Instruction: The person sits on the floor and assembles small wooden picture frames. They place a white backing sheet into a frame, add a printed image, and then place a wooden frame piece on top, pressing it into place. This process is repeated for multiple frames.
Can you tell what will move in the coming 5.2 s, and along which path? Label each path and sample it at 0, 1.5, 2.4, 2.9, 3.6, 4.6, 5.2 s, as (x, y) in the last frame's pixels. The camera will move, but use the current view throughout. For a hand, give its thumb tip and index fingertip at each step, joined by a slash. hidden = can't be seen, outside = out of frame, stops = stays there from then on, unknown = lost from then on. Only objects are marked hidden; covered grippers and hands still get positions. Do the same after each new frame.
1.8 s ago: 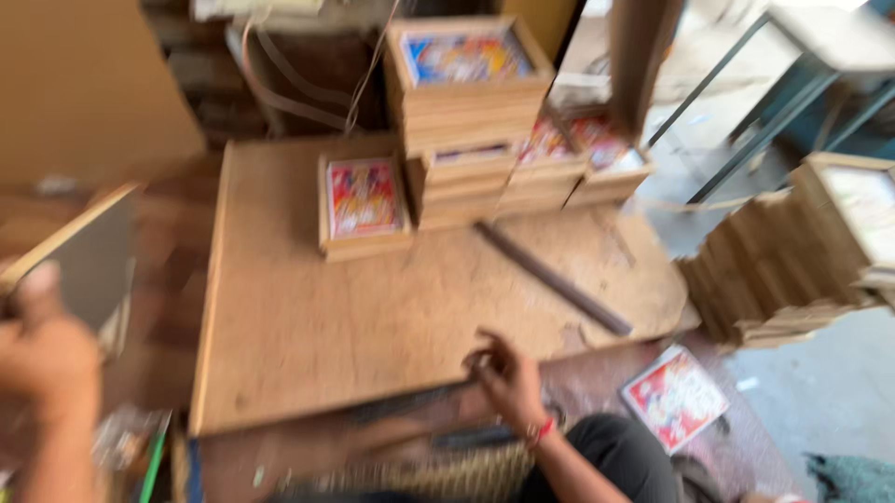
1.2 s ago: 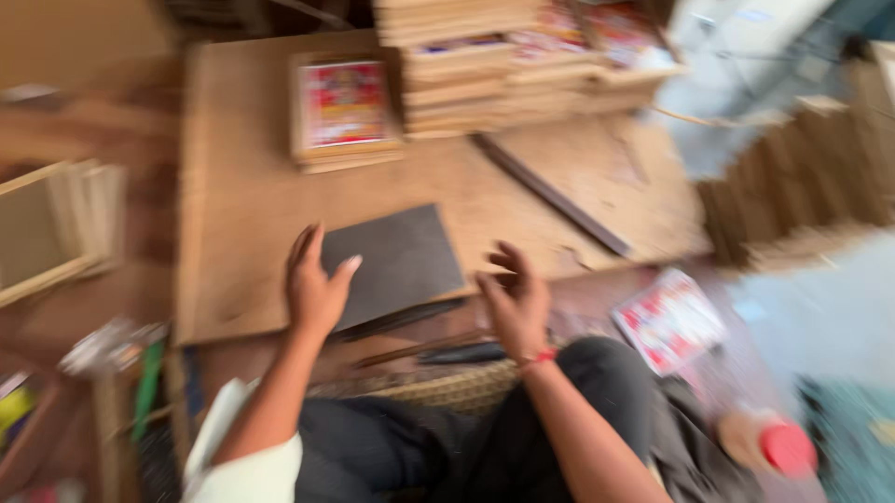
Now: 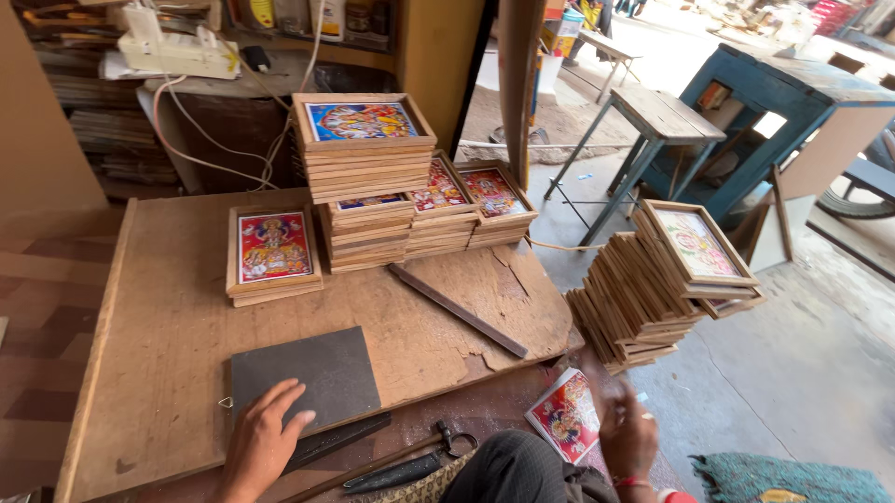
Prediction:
red deity print with white back: (598, 384) (311, 374) (316, 385) (307, 386) (304, 386) (309, 384) (323, 376)
red jar lid: (643, 488) (643, 488) (643, 488) outside outside outside outside
left hand: (309, 415)/(300, 386) (272, 400)/(268, 399) (296, 408)/(278, 372) (287, 421)/(258, 392) (284, 427)/(250, 397) (293, 427)/(257, 392) (307, 415)/(274, 376)
right hand: (608, 397)/(617, 375) (382, 378)/(411, 329) (343, 461)/(363, 403) outside/(714, 488) outside outside (657, 476)/(676, 464)

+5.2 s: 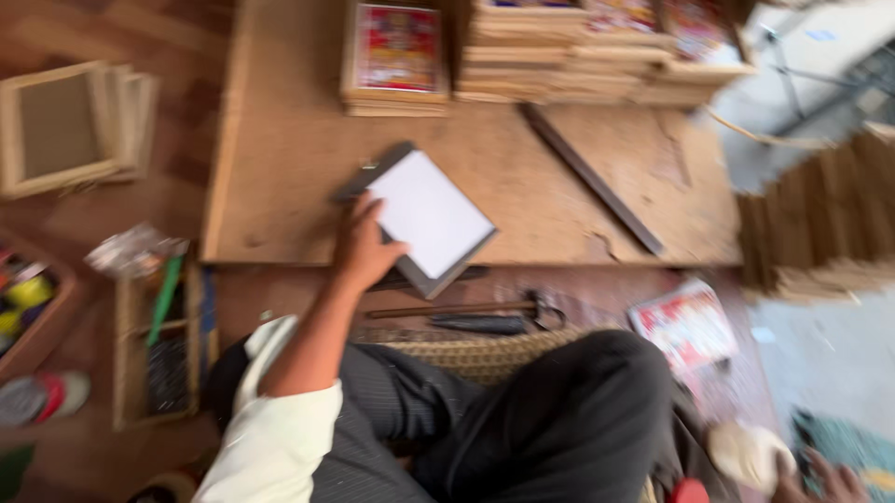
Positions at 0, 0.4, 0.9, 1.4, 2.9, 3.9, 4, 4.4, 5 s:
left hand: (406, 246)/(381, 199) (410, 245)/(382, 198) (407, 241)/(381, 202) (409, 248)/(390, 219) (408, 256)/(395, 239) (406, 249)/(395, 226) (409, 249)/(394, 224) (407, 248)/(382, 198) (412, 248)/(377, 193)
right hand: (775, 428)/(806, 425) (511, 256)/(504, 233) (434, 231)/(432, 211) (445, 195)/(438, 175) (423, 182)/(413, 173) (451, 275)/(445, 256) (439, 283)/(434, 261) (467, 222)/(463, 202) (443, 231)/(412, 220)

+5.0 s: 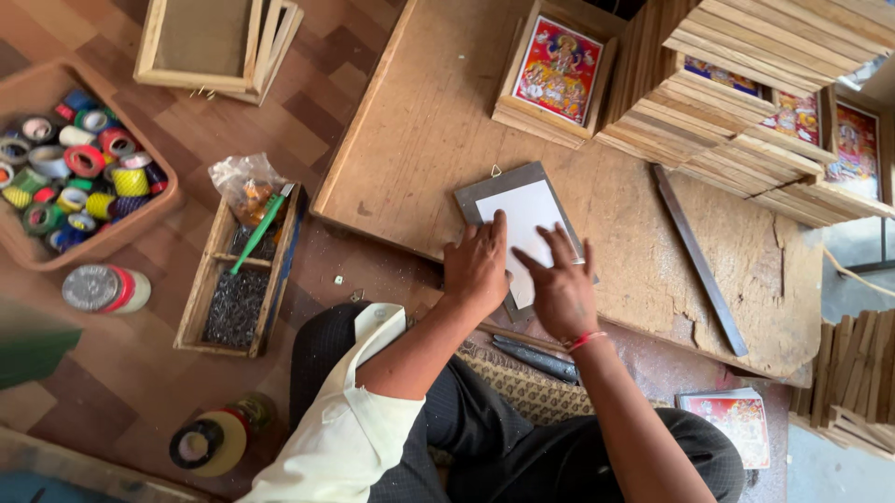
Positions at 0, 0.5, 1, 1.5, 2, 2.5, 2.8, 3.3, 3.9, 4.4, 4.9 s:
wooden frame with dark backing: (524, 242) (523, 241) (524, 241) (514, 241) (505, 201) (505, 238) (509, 243) (513, 252) stops
red deity print with white back: (529, 240) (526, 243) (532, 244) (562, 245) (694, 242) (623, 222) (550, 232) (522, 252) stops
left hand: (507, 275)/(496, 212) (507, 273)/(499, 212) (503, 272)/(497, 214) (496, 240)/(475, 223) (523, 264)/(512, 266) (507, 311)/(509, 293) (521, 318)/(523, 320) (446, 208)/(446, 203) (499, 278)/(504, 245) (501, 278)/(507, 243) (508, 290)/(510, 244)
right hand: (545, 270)/(517, 248) (553, 229)/(523, 198) (593, 294)/(560, 262) (590, 292)/(592, 265) (720, 292)/(708, 281) (649, 275)/(639, 271) (584, 263)/(574, 269) (551, 283)/(554, 299) (542, 288)/(543, 303) (543, 291)/(543, 305) (561, 322)/(615, 286)

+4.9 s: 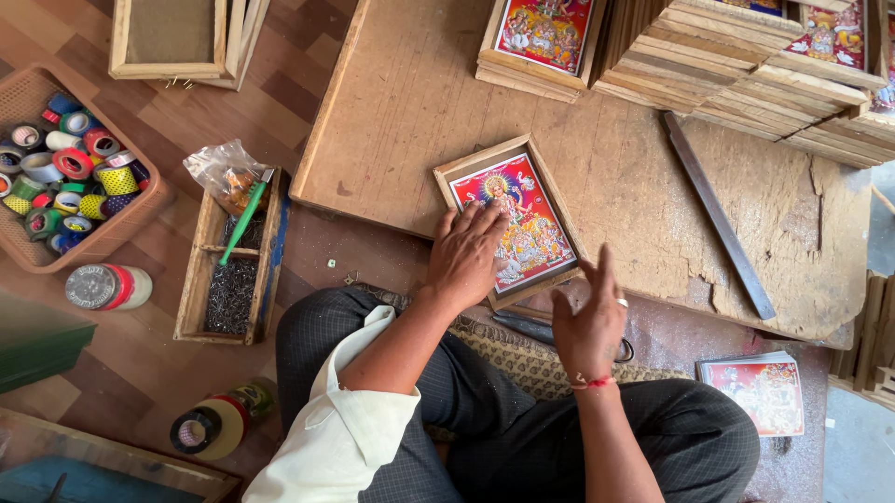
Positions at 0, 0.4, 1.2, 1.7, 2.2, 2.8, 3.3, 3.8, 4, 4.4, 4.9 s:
left hand: (504, 262)/(503, 213) (485, 250)/(501, 213) (488, 251)/(498, 215) (496, 260)/(499, 215) (515, 233)/(520, 194) (550, 209)/(524, 160) (464, 211)/(463, 204) (471, 216)/(463, 207) (471, 217)/(462, 195) (539, 205)/(526, 159) (559, 235)/(537, 180)
right hand: (562, 293)/(618, 250) (531, 282)/(587, 243) (508, 307)/(577, 245) (526, 276)/(576, 227) (513, 278)/(569, 213) (500, 285)/(569, 223) (476, 203)/(528, 140) (498, 281)/(545, 194) (503, 281)/(554, 195) (542, 279)/(594, 215) (539, 281)/(586, 216)

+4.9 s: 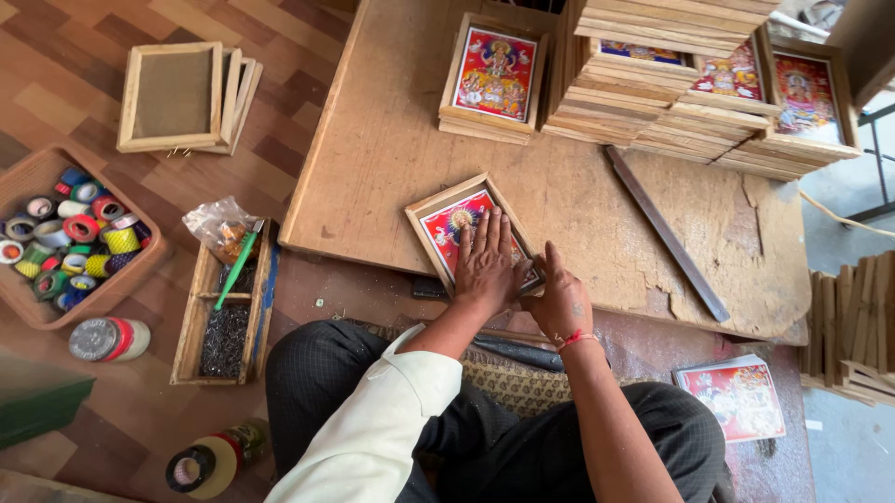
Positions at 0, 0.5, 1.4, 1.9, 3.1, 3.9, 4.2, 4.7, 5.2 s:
wooden frame with dark backing: (475, 246) (461, 250) (464, 203) (494, 72) stops
red deity print with white back: (477, 249) (461, 259) (465, 204) (494, 73) stops
wooden frame with white backing: (171, 95) (171, 95) (171, 95) (171, 95) (331, 128) (469, 250) (472, 238) stops
left hand: (526, 261)/(501, 213) (514, 239)/(488, 191) (451, 253)/(447, 242) (433, 86)/(401, 70) (270, 70)/(267, 57) (510, 325)/(502, 274) (486, 320)/(502, 281) stops
right hand: (514, 305)/(548, 241) (503, 308)/(538, 250) (537, 262)/(584, 224) (526, 250)/(555, 220) (558, 246)/(601, 213) (615, 329)/(653, 298) (702, 408)/(766, 392) (699, 421)/(735, 395) (695, 423)/(726, 395)

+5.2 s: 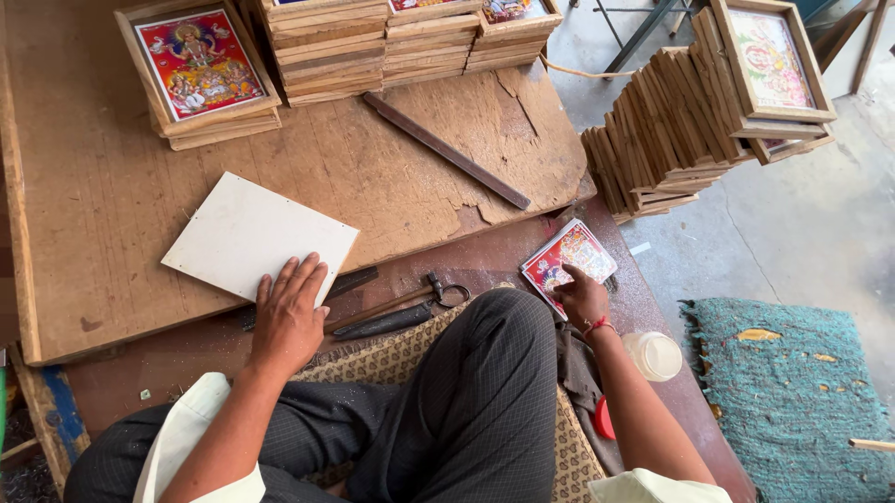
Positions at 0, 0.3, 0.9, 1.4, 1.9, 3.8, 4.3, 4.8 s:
wooden frame with white backing: (260, 242) (261, 243) (261, 244) (261, 248) (261, 248) (260, 241) (241, 247) (247, 242)
red deity print with white back: (571, 264) (572, 259) (576, 254) (531, 231) (586, 219) (272, 236) (259, 238) (259, 238)
left hand: (324, 309)/(322, 266) (324, 309)/(322, 265) (324, 307)/(322, 265) (498, 240)/(484, 219) (545, 225)/(533, 214) (296, 277)/(241, 244) (292, 282)/(235, 248) (279, 276)/(219, 248)
right hand: (550, 294)/(562, 259) (547, 300)/(567, 260) (579, 277)/(590, 250) (571, 214)/(590, 156) (640, 269)/(701, 248) (633, 277)/(634, 249) (288, 243)/(270, 235) (278, 239)/(265, 220)

